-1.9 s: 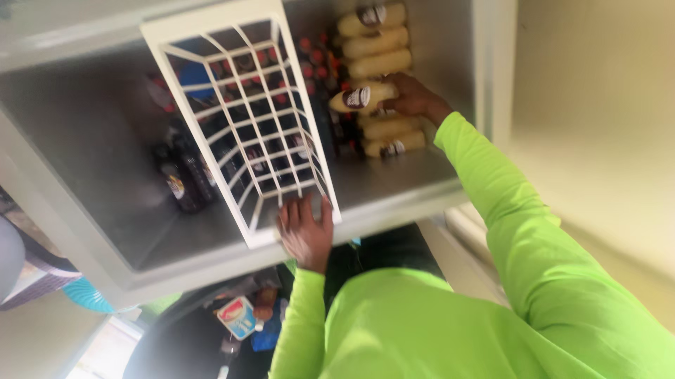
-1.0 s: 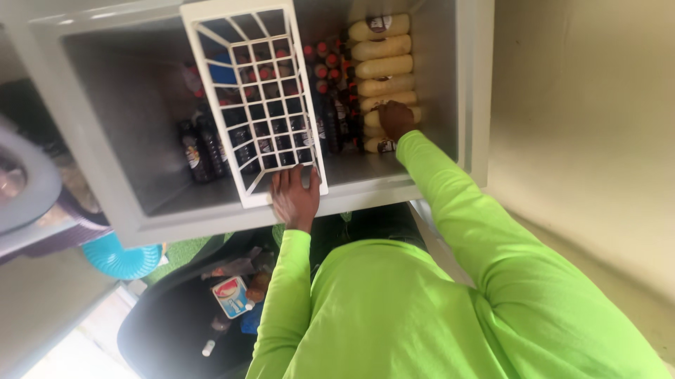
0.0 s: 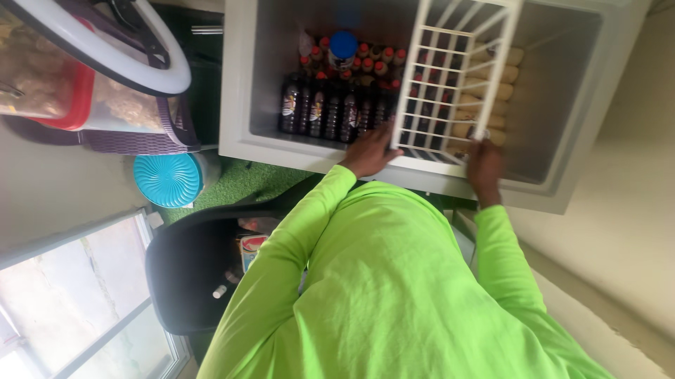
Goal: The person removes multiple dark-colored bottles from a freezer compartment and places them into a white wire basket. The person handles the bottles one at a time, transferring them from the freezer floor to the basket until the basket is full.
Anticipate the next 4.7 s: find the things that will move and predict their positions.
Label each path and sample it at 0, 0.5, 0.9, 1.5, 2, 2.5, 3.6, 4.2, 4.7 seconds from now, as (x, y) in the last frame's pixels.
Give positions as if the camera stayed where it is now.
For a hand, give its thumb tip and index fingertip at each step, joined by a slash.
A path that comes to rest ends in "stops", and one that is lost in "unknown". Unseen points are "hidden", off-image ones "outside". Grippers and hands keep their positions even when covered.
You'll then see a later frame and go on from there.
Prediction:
white wire basket: (454, 82) (471, 72) (470, 66) (494, 76) stops
dark drink bottle: (289, 105) (296, 94) (293, 98) (361, 54) (466, 105) (473, 109) (488, 108) stops
dark drink bottle: hidden hidden hidden hidden hidden hidden (350, 105) (359, 113) (491, 143)
left hand: (400, 152)/(391, 117) (325, 95)/(301, 86) (304, 99)/(292, 91) (375, 77)/(355, 54) (472, 116)/(455, 87) (477, 150)/(473, 136) (356, 97)/(355, 80) (357, 128)/(354, 114) (486, 142)/(500, 125)
right hand: (473, 141)/(476, 144) (435, 145)/(447, 139) (416, 138)/(430, 131) (417, 158)/(433, 154) (452, 176)/(460, 158) (462, 173)/(468, 165) (427, 133)/(447, 123) (422, 135)/(446, 123) (459, 160)/(483, 135)

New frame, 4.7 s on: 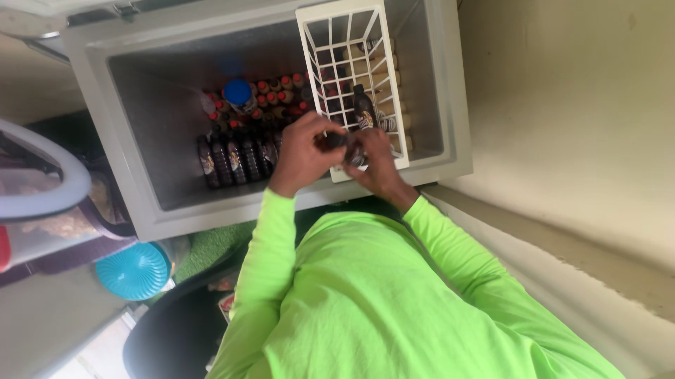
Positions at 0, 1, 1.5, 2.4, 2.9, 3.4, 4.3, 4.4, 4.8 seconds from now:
dark drink bottle: (348, 147) (354, 107) stops
dark drink bottle: hidden hidden (271, 138) (270, 142) (325, 144) (353, 111) (345, 115) (347, 116) (338, 113)
dark drink bottle: hidden hidden hidden hidden hidden hidden (235, 150) (235, 150) (245, 138)
left hand: (341, 149)/(343, 131) (279, 171)/(272, 159) (283, 143)/(277, 122) (282, 164)/(274, 154) (320, 144)/(310, 126) (329, 128)/(320, 114) (244, 138)/(237, 129) (249, 136)/(244, 125) (256, 130)/(252, 118)
right hand: (344, 166)/(351, 138) (348, 120)/(366, 105) (326, 143)/(338, 135) (323, 153)/(339, 138) (329, 167)/(334, 136) (347, 130)/(359, 118) (356, 129)/(360, 122) (349, 134)/(359, 126) (344, 141)/(351, 133)

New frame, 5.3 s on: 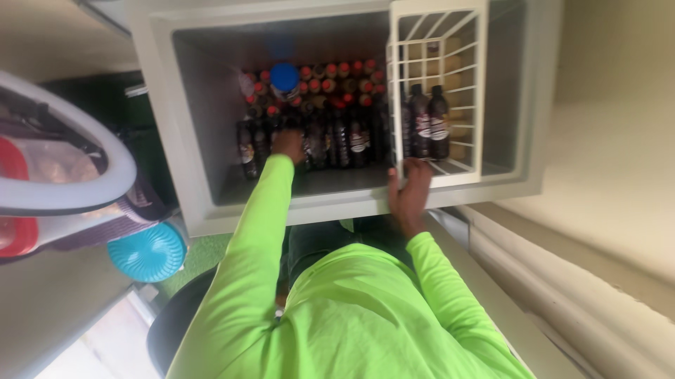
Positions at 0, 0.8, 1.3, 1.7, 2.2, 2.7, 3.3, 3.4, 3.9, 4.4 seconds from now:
dark drink bottle: (291, 143) (452, 182) (425, 123) (436, 112) (445, 118) stops
dark drink bottle: hidden hidden hidden hidden hidden (274, 147) (265, 141) (271, 144) (310, 161) (430, 163)
left hand: (301, 152)/(297, 145) (451, 190)/(454, 171) (370, 196)/(359, 173) (308, 201)/(297, 185) (273, 165)/(265, 149) (283, 138)/(273, 113) (265, 124)/(265, 116) (270, 133)/(265, 122) (312, 177)/(302, 168) (431, 168)/(429, 132)
right hand: (392, 171)/(405, 161) (430, 193)/(446, 158) (412, 130)/(436, 114) (432, 114)/(446, 98) (362, 163)/(365, 154) (337, 164)/(341, 159) (331, 162)/(337, 159) (332, 164)/(338, 162) (344, 188)/(349, 168) (419, 183)/(438, 158)

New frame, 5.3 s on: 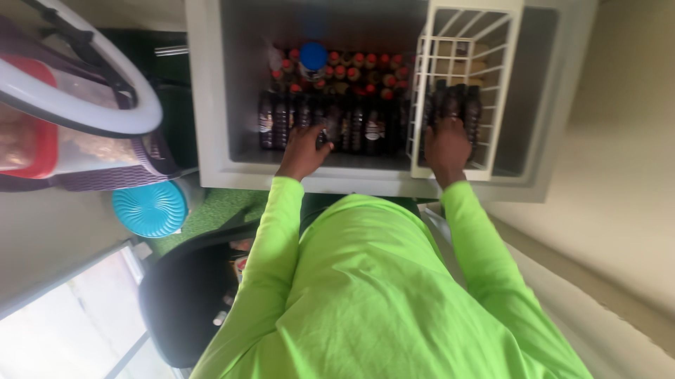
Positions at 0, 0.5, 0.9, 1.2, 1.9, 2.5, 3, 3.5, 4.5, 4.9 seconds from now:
dark drink bottle: hidden (284, 118) (283, 112) (288, 111) (377, 152) (450, 119) (442, 112) (438, 120) stops
dark drink bottle: hidden hidden hidden hidden hidden hidden hidden hidden (345, 115) (383, 152)
left hand: (330, 147)/(322, 126) (298, 116)/(291, 87) (291, 97)/(291, 89) (304, 110)/(296, 101) (371, 166)/(367, 151) (410, 175)/(406, 148) (348, 172)/(341, 150) (339, 127)/(337, 113) (355, 119)/(353, 114) (376, 154)/(368, 140)
right hand: (427, 130)/(442, 123) (368, 147)/(375, 143) (367, 146)/(374, 146) (363, 146)/(371, 149) (381, 178)/(405, 140) (433, 134)/(460, 116) (427, 125)/(458, 110) (389, 146)/(395, 140) (379, 146)/(382, 149) (392, 188)/(412, 155)

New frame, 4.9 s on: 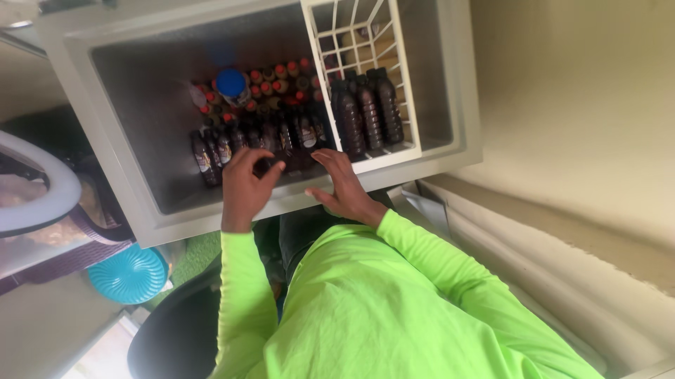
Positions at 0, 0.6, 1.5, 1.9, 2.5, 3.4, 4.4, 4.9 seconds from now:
dark drink bottle: (287, 162) (375, 101) (393, 96) stops
dark drink bottle: hidden hidden (287, 134) (296, 132) (273, 130) (366, 114) (372, 98) (372, 98)
left hand: (281, 166)/(270, 156) (349, 160)/(338, 133) (303, 140)/(297, 131) (311, 120)/(293, 120) (270, 113)/(261, 108) (375, 97)/(358, 95) (273, 123)/(266, 115) (278, 124)/(274, 117)
right hand: (309, 192)/(315, 156) (371, 124)/(390, 106) (309, 162)/(312, 150) (302, 156)/(308, 147) (311, 161)/(313, 153) (387, 139)/(385, 133) (295, 151)/(300, 145) (298, 148)/(304, 146)

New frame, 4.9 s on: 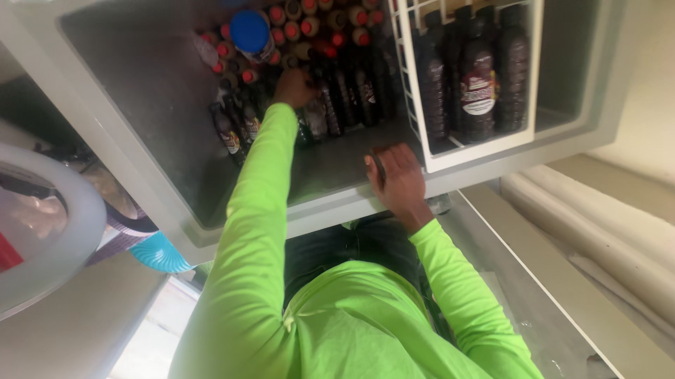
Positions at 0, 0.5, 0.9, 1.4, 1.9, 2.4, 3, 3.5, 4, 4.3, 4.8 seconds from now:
dark drink bottle: (310, 105) (325, 151) (441, 155) (445, 98) stops
dark drink bottle: hidden hidden hidden hidden hidden (285, 105) (284, 109) (376, 182) (551, 107) (527, 79) (547, 100)
left hand: (316, 94)/(310, 84) (326, 160)/(316, 142) (460, 145)/(460, 118) (462, 87)/(444, 62) (307, 127)/(300, 122) (296, 86)/(285, 64) (301, 123)/(293, 101) (371, 196)/(353, 184) (503, 133)/(482, 94) (416, 166)/(402, 142) (318, 168)/(302, 156)
right hand: (369, 158)/(375, 154) (371, 179)/(380, 159) (423, 180)/(465, 132) (439, 131)/(467, 104) (366, 176)/(371, 163) (368, 161)/(374, 153) (359, 161)/(371, 164) (385, 218)/(410, 171) (519, 149)/(549, 115) (507, 104)/(538, 91) (495, 134)/(532, 113)

